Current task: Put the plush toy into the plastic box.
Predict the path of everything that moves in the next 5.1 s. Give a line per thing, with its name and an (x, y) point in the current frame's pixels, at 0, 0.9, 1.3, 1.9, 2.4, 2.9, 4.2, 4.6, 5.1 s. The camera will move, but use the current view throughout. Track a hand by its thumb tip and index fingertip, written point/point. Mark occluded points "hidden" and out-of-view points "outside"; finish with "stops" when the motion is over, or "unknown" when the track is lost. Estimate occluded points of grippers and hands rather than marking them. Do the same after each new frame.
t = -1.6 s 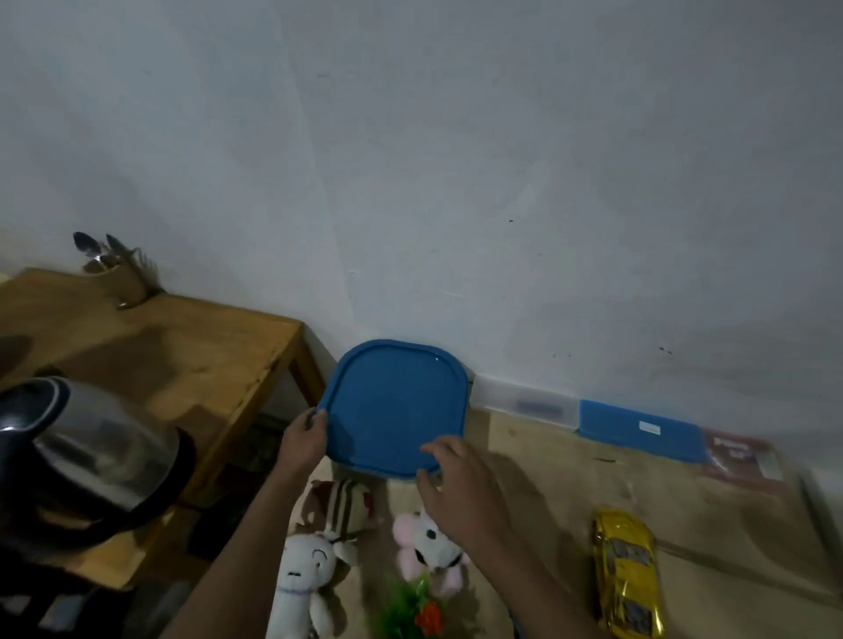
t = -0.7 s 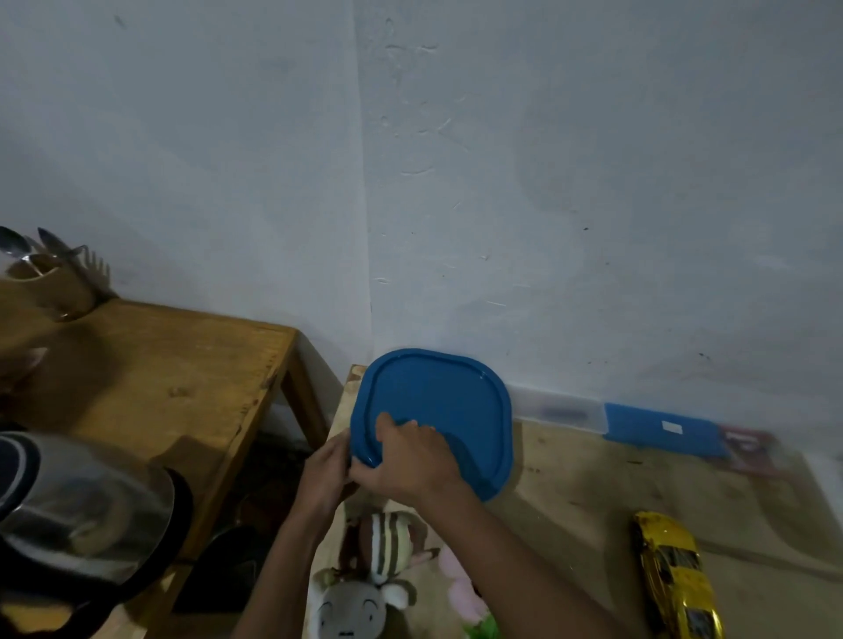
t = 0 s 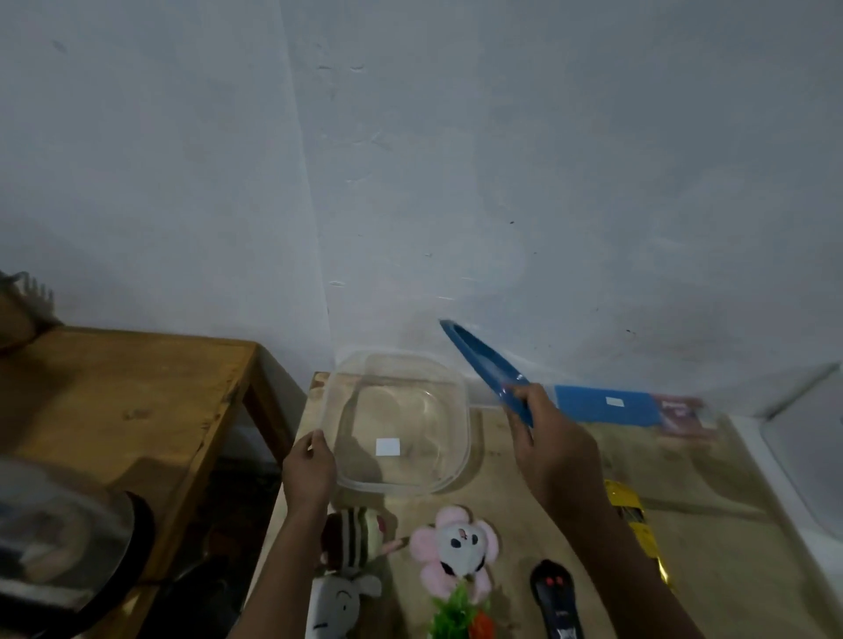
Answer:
blue plastic lid: (485, 369) (535, 444) stops
white dog plush toy: (335, 610) (335, 610) (335, 610) (345, 623) (342, 619) (333, 617) (352, 440) stops
brown striped cake plush toy: (353, 538) (353, 538) (353, 538) (353, 538) (352, 531) (347, 529) (371, 390) stops
pink flower plush toy: (454, 551) (454, 551) (454, 551) (454, 551) (449, 538) (451, 547) (410, 394) (419, 409) (419, 409)
small artificial potted plant: (460, 618) (460, 618) (460, 618) outside (423, 595) (420, 597) (393, 447) (395, 453) (402, 452)
left hand: (317, 430)/(328, 432) (305, 432)/(309, 432) (344, 488)/(290, 472) (381, 592)/(305, 526) (373, 557)/(320, 536) (359, 564)/(323, 524) (316, 406)/(318, 401) (311, 412)/(312, 401) (309, 416)/(301, 403)
right hand: (504, 412)/(505, 396) (501, 507)/(508, 465) (480, 597)/(474, 551) outside/(443, 580) outside/(428, 556) outside/(421, 562) (405, 464)/(402, 418) (410, 454)/(409, 427) (519, 572)/(536, 529)

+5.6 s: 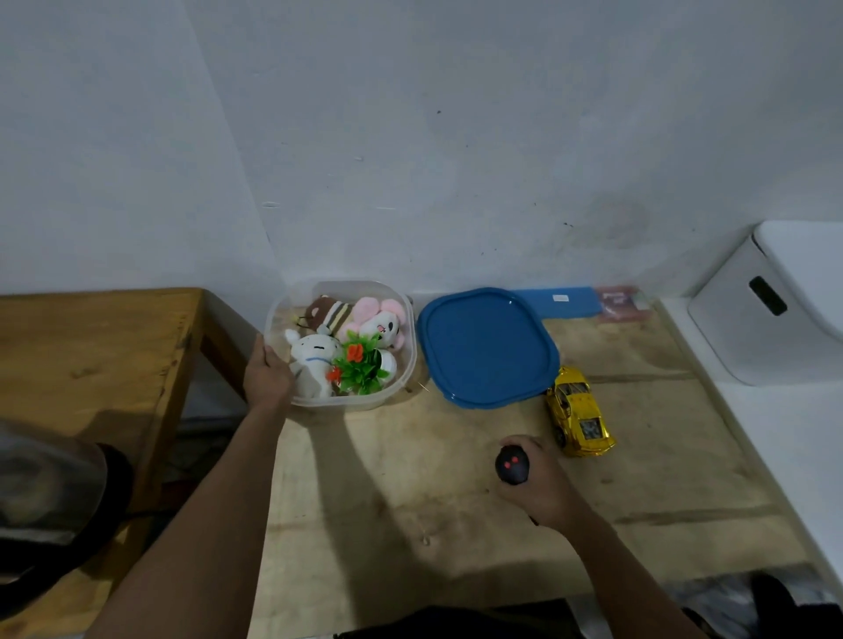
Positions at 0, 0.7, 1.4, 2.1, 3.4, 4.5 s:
blue plastic lid: (487, 347) (487, 347) (487, 347) (487, 347) (484, 342) (351, 342)
black remote control: (515, 469) (492, 377) (349, 281) (348, 303) (363, 299) hidden
left hand: (269, 345)/(259, 335) (249, 304)/(264, 307) (327, 327)/(296, 309) (344, 330)/(321, 305) (279, 329)/(284, 330) (285, 324)/(293, 327)
right hand: (494, 491)/(501, 447) (473, 393)/(478, 352) (342, 291)/(343, 280) (355, 300)/(363, 301) (521, 292)/(522, 288) (410, 306)/(417, 299)

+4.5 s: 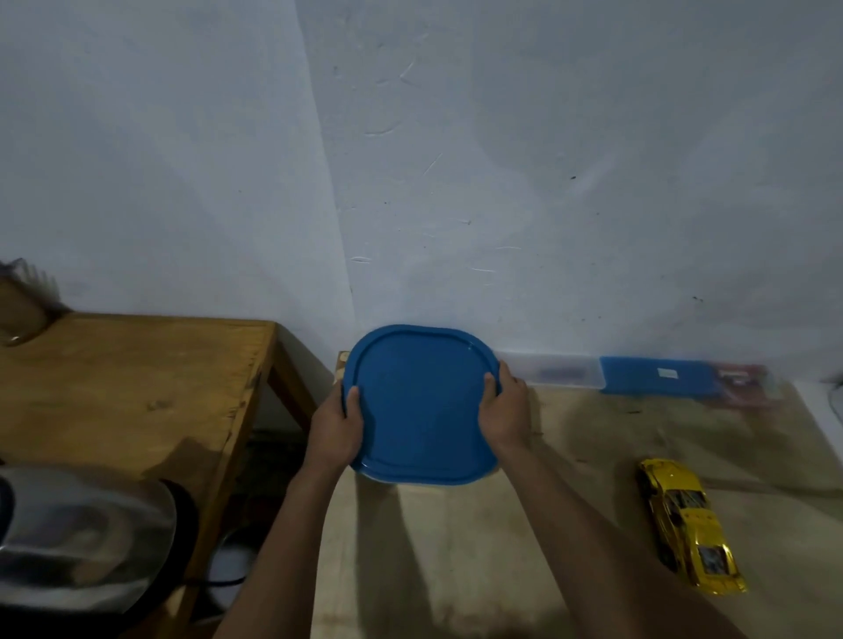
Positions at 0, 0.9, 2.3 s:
left hand: (356, 383)/(363, 382) (354, 391)/(356, 378) (354, 375)/(344, 348)

